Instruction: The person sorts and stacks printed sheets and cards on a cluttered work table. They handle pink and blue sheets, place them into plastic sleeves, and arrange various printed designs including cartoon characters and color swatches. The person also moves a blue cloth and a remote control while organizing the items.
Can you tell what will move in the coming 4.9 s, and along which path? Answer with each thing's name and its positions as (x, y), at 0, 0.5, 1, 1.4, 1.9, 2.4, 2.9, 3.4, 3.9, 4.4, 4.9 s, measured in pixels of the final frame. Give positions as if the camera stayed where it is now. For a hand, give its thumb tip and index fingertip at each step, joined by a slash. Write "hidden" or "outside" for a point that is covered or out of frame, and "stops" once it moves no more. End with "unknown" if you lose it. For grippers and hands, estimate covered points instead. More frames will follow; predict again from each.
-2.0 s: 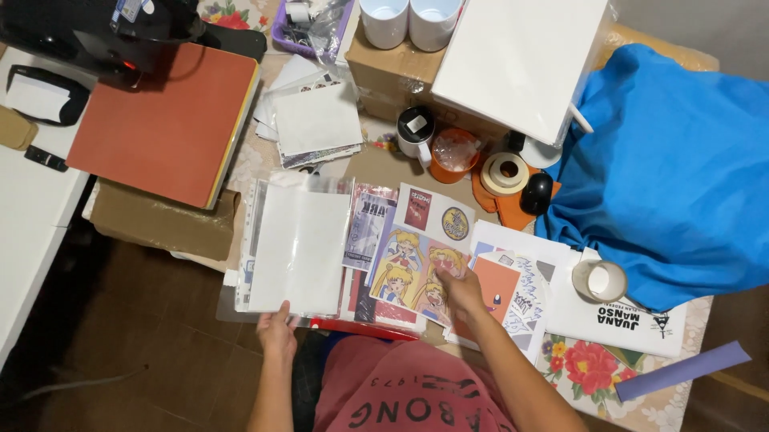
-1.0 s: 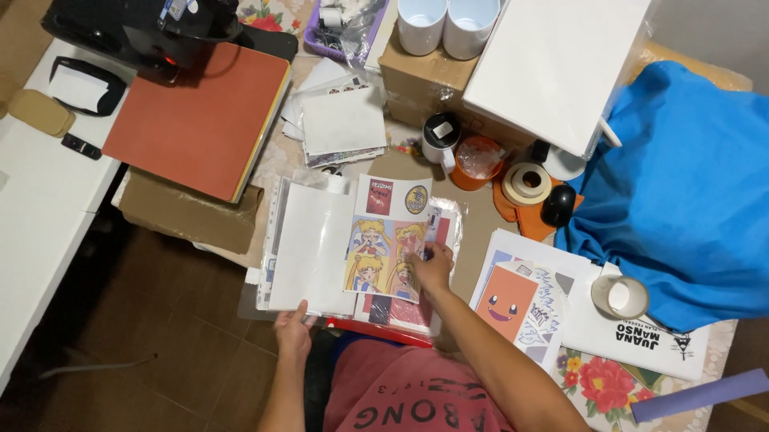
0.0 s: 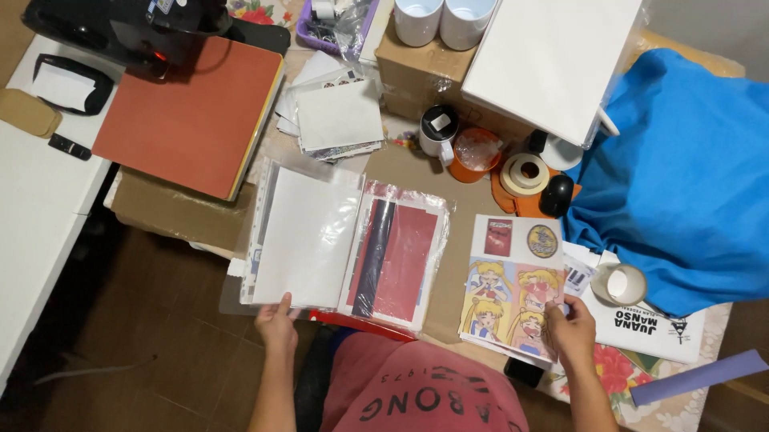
red binder with clear plastic sleeves: (342, 247) (387, 260) (399, 262) (396, 261) (392, 261) (381, 254) outside (762, 190) stops
printed sheets with Sailor Moon design on top: (514, 286) (514, 279) (503, 287) (497, 292) (497, 292) (497, 292) (497, 292) (482, 292) (499, 294) (467, 281) (435, 237)
left hand: (289, 295)/(285, 297) (354, 322)/(360, 304) (404, 339)/(397, 297) (357, 273)/(330, 260) (360, 270)/(354, 258) (337, 271)/(340, 255) (546, 223)/(559, 160) (451, 290)/(430, 271) (484, 290)/(463, 271) (458, 267)/(444, 253) (413, 252)/(404, 243)
right hand: (551, 304)/(552, 298) (544, 301)/(553, 294) (452, 310)/(461, 291) (425, 316)/(433, 292) (416, 305)/(428, 281) (420, 284)/(453, 255) (768, 281)/outside (726, 244)/(759, 281) (529, 324)/(566, 324) (497, 303)/(500, 290) (457, 269)/(475, 256)

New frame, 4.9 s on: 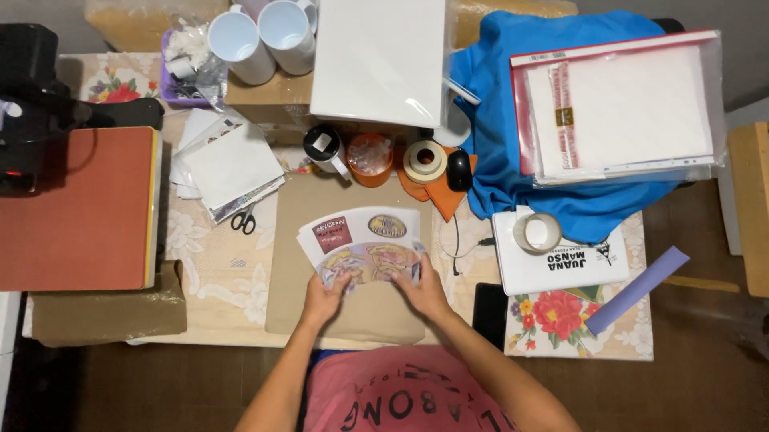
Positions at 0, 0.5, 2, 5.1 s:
printed sheets with Sailor Moon design on top: (367, 250) (366, 268) (358, 273) (378, 272)
left hand: (351, 271)/(341, 264) (332, 283)/(327, 270) (317, 292)/(313, 274) (236, 282)/(240, 273)
right hand: (392, 273)/(406, 254) (382, 292)/(401, 256) (378, 302)/(395, 268) unknown

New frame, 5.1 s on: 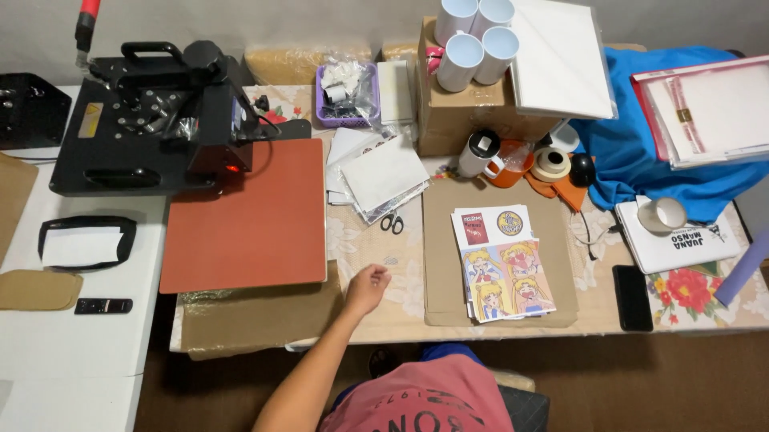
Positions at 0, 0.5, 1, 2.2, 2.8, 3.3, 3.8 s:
plastic bag of white cards: (384, 176) (387, 173) (385, 219) (396, 148) (374, 91) (374, 51) (374, 51)
left hand: (388, 277)/(385, 270) (370, 189)/(336, 205) (379, 249)/(366, 250) (377, 189)/(355, 192) (394, 149)/(387, 122) (404, 117)/(393, 98) (393, 112)/(384, 86)

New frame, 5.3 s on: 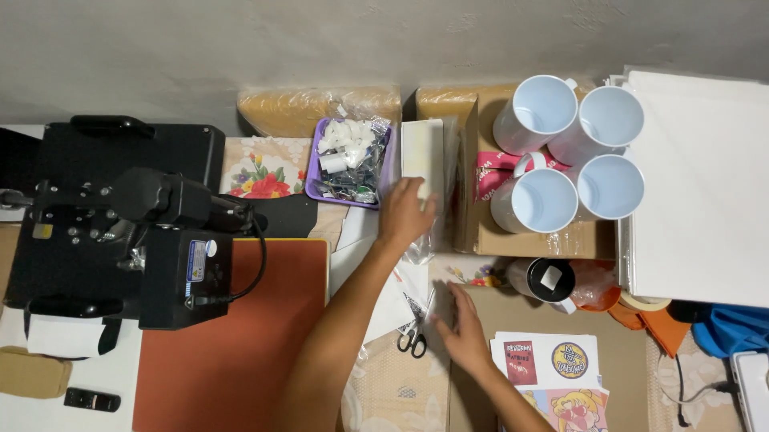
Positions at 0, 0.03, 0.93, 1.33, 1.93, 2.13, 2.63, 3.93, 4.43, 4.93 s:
purple basket of small items: (350, 162) (350, 162) (355, 168) (359, 177) (358, 191) stops
small bag of white plastic pieces: (346, 143) (346, 143) (346, 143) (346, 143) (346, 143) (346, 143) (346, 143) (350, 149) (355, 171) (355, 171)
left hand: (429, 198)/(420, 179) (420, 192)/(407, 173) (390, 223)/(382, 202) (393, 222)/(384, 212) (341, 196)/(358, 185) (347, 186)/(359, 179) (391, 214)/(389, 193) (346, 176)/(352, 161) (382, 228)/(365, 198) (459, 400)/(452, 365)
right hand: (434, 315)/(448, 282) (439, 326)/(452, 293) (466, 382)/(465, 371) (470, 384)/(469, 375) (474, 386)/(471, 376) (473, 385)/(470, 374) (475, 386)/(472, 376) (477, 387)/(474, 376) (504, 417)/(498, 404) outside

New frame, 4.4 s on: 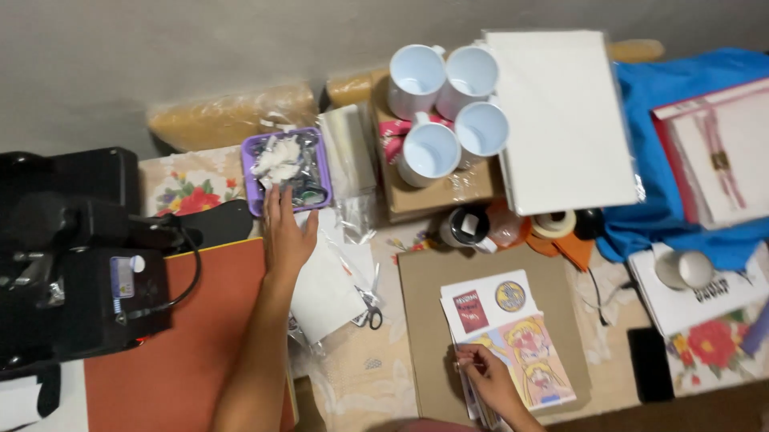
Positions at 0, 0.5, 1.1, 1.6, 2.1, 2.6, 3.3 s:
white Juana Manso laptop: (690, 286) (690, 286) (690, 286) (674, 292) (687, 305) (692, 299) (680, 271)
roll of clear tape: (684, 269) (684, 269) (684, 269) (684, 269) (684, 269) (684, 269) (665, 245)
blue cloth: (679, 162) (679, 162) (679, 162) (679, 162) (661, 162) (708, 162) (711, 156)
left hand: (316, 213)/(293, 189) (419, 355)/(407, 326) (625, 328)/(609, 316) (627, 268)/(602, 258) (610, 259)/(615, 253) (662, 249)/(659, 240) (675, 260)/(622, 244)
right hand: (464, 362)/(457, 353) (532, 417)/(527, 407) (683, 321)/(683, 321) (677, 317)/(674, 316) (696, 329)/(691, 321) (694, 324)/(694, 312) (649, 293)/(659, 288)

